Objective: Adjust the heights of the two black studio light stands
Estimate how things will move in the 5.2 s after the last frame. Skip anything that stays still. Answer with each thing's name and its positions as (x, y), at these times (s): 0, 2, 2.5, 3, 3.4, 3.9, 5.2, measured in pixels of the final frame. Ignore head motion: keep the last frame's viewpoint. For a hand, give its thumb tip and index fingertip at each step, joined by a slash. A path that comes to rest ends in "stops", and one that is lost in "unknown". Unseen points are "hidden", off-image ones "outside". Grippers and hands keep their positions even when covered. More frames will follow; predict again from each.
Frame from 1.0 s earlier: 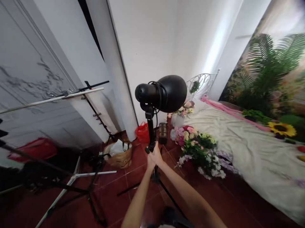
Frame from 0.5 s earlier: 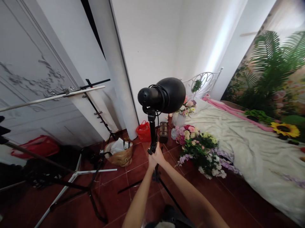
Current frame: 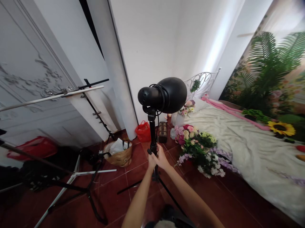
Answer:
right hand: (153, 153)/(155, 144) (163, 155)/(160, 150) (161, 154)/(159, 150) (162, 152)/(160, 151) (162, 152)/(160, 150) (161, 152)/(160, 149) (160, 149)/(158, 153)

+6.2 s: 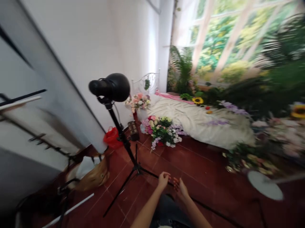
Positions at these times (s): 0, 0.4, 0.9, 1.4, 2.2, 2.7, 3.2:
left hand: (170, 175)/(170, 175) (208, 181)/(208, 182) outside outside outside outside outside
right hand: (178, 177)/(175, 179) (227, 198)/(222, 195) outside outside outside unknown

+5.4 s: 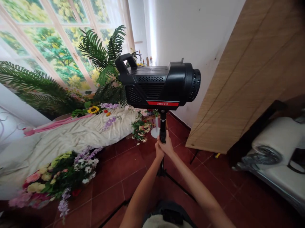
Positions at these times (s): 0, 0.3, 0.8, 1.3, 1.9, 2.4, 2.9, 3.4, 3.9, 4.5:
black light stand with ZHEYU LED light: (163, 124) (163, 124) (163, 125) (163, 124) (163, 124) (163, 124) (163, 123) (163, 124) (164, 123) (169, 127)
left hand: (166, 143)/(165, 141) (167, 143)/(165, 141) (167, 141)/(166, 141) (167, 140)/(167, 142) (167, 140)/(166, 142) (167, 140)/(166, 142) (167, 140)/(166, 142) (167, 141)/(166, 141) (168, 141)/(167, 141) (115, 197)/(118, 198)
right hand: (159, 137)/(162, 134) (158, 138)/(161, 134) (169, 152)/(170, 146) (170, 148)/(171, 145) (171, 152)/(173, 150) (171, 149)/(172, 154) (172, 148)/(172, 152) (170, 151)/(172, 148) (170, 149)/(172, 150) (169, 153)/(172, 154)

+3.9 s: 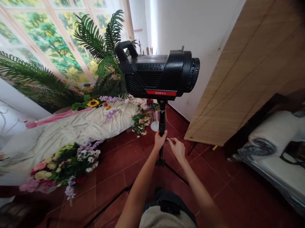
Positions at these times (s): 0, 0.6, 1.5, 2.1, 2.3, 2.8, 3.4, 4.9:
left hand: (166, 132)/(165, 132) (116, 182)/(119, 183) outside outside outside outside outside outside
right hand: (168, 139)/(170, 140) (167, 143)/(170, 144) outside outside outside outside outside outside

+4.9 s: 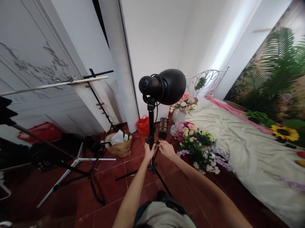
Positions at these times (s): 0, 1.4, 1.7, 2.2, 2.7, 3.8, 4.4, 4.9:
black light stand with dome reflector lamp: (151, 118) (151, 103) (151, 95) (150, 91) (151, 92) (150, 91) stops
left hand: (154, 144)/(153, 143) (153, 144)/(152, 142) (156, 138)/(155, 138) stops
right hand: (160, 146)/(158, 145) (147, 132)/(147, 125) (146, 126)/(148, 119) (145, 123)/(149, 114) (161, 142)/(158, 138) unknown

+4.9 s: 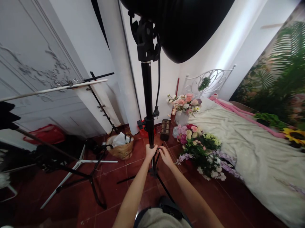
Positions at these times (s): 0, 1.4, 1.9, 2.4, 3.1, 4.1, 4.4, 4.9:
right hand: (160, 150)/(159, 148) outside outside unknown

